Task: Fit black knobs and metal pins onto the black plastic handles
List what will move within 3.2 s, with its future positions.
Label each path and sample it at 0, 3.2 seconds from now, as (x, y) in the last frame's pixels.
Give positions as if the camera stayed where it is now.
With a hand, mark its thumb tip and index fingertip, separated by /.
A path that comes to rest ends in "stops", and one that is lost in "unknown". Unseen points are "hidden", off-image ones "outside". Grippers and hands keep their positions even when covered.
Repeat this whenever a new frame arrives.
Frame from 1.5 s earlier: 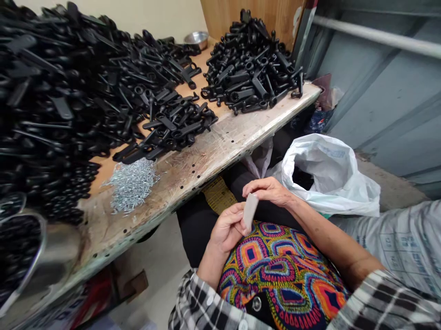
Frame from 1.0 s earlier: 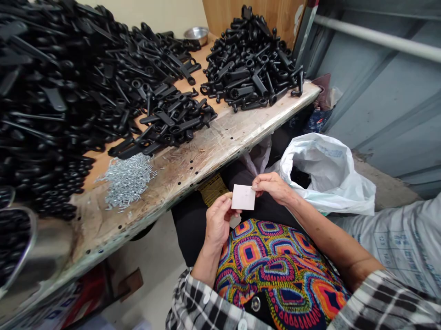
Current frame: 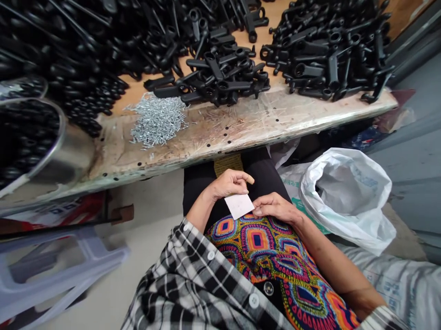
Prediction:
left hand: (249, 194)/(253, 183) (33, 128)/(71, 131)
right hand: (258, 215)/(250, 214) (239, 88)/(231, 89)

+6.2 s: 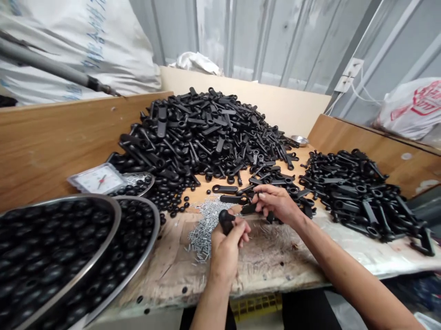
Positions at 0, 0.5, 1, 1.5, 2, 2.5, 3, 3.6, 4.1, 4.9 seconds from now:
black plastic handle: (227, 221) (264, 196) (250, 203) (250, 203) (257, 203) (260, 202) (259, 203) (262, 207) (382, 206) hidden
left hand: (247, 222)/(246, 228) (272, 202)/(272, 205) (265, 202)/(267, 205) (265, 211)/(262, 210) (260, 210)/(260, 210) (259, 209)/(262, 210) (256, 211)/(259, 205) (265, 214)/(262, 205) (268, 212)/(256, 185) (258, 201)/(253, 198)
right hand: (260, 196)/(255, 191) (288, 197)/(280, 192) (268, 208)/(261, 204) (264, 214)/(259, 215) (272, 199)/(264, 201) (271, 200)/(265, 204) (271, 199)/(268, 206) (274, 201)/(271, 209) (384, 204)/(380, 205) (314, 212)/(307, 211)

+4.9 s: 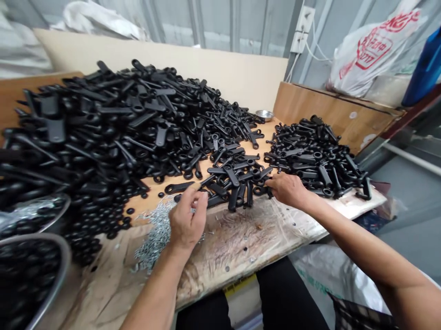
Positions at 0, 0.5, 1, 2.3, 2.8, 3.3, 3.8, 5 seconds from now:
black plastic handle: (262, 191) (263, 192) (220, 214) (206, 206) (210, 200) (212, 201) (215, 203) hidden
small round black knob: hidden hidden hidden (217, 183) (221, 198) hidden hidden hidden
left hand: (205, 197)/(202, 193) (219, 205)/(218, 195) (229, 217)/(232, 204) (219, 229)/(226, 226) (213, 209)/(218, 210) (212, 206)/(217, 206) (213, 207)/(213, 206) (219, 203)/(210, 183)
right hand: (274, 190)/(268, 189) (270, 188)/(271, 188) (203, 212)/(190, 205) (217, 185)/(211, 179) (224, 196)/(218, 197) (222, 199)/(217, 199) (224, 199)/(221, 201) (326, 141)/(329, 143)

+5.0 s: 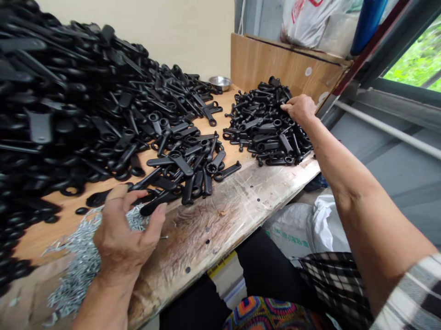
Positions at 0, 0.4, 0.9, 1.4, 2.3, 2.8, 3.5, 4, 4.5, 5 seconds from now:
black plastic handle: (227, 171) (227, 171) (231, 183) (173, 214) outside outside (113, 211) (130, 208) (136, 207) (145, 207)
left hand: (160, 205)/(134, 184) (126, 209)/(102, 195) (142, 214)/(154, 204) (175, 229)/(174, 218) (29, 272)/(38, 284) (31, 242)/(42, 268) (151, 208)/(150, 200) (155, 207)/(159, 210) (155, 209)/(162, 207) (149, 212)/(155, 198)
right hand: (284, 105)/(288, 108) (234, 147)/(232, 144) (240, 173)/(238, 179) (191, 194)/(195, 197) (58, 223)/(60, 227) (57, 210)/(58, 204) (152, 215)/(147, 216) (143, 205)/(139, 205) (146, 200)/(142, 201) (150, 199)/(153, 206)

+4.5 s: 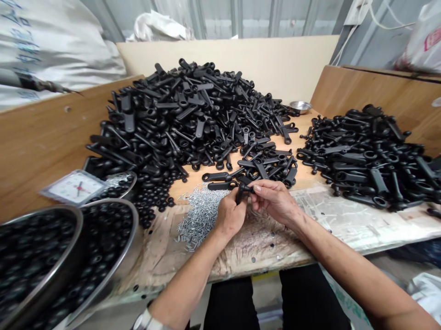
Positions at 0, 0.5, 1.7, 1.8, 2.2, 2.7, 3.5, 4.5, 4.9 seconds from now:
black plastic handle: (243, 191) (244, 193) outside hidden hidden hidden hidden hidden hidden
black plastic handle: hidden hidden hidden hidden hidden hidden (267, 210) (224, 186) (234, 189)
left hand: (246, 197)/(249, 198) (240, 198)/(243, 189) (256, 199)/(244, 176) (253, 198)/(244, 178) (249, 200)/(250, 193) (251, 207)/(257, 206) (258, 222)/(262, 214) (241, 187)/(246, 188) (252, 194)/(253, 186)
right hand: (256, 189)/(250, 189) (256, 189)/(253, 195) outside unknown

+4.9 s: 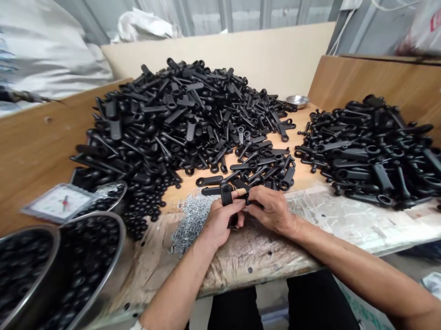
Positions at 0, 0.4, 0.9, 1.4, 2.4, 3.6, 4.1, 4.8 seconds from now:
black plastic handle: (227, 195) (226, 196) (232, 198) (241, 200) (244, 203) hidden hidden hidden
left hand: (245, 200)/(247, 191) (246, 204)/(247, 190) (249, 205)/(249, 208) (244, 203)/(249, 199) (246, 206)/(243, 197) (251, 207)/(243, 187) (251, 212)/(255, 203) (226, 189)/(233, 188)
right hand: (250, 204)/(251, 207) (249, 213)/(243, 199) (253, 205)/(249, 206) (253, 197)/(247, 199) (254, 197)/(252, 205) (357, 138)/(362, 138) (292, 147)/(287, 146) (277, 160)/(269, 163)

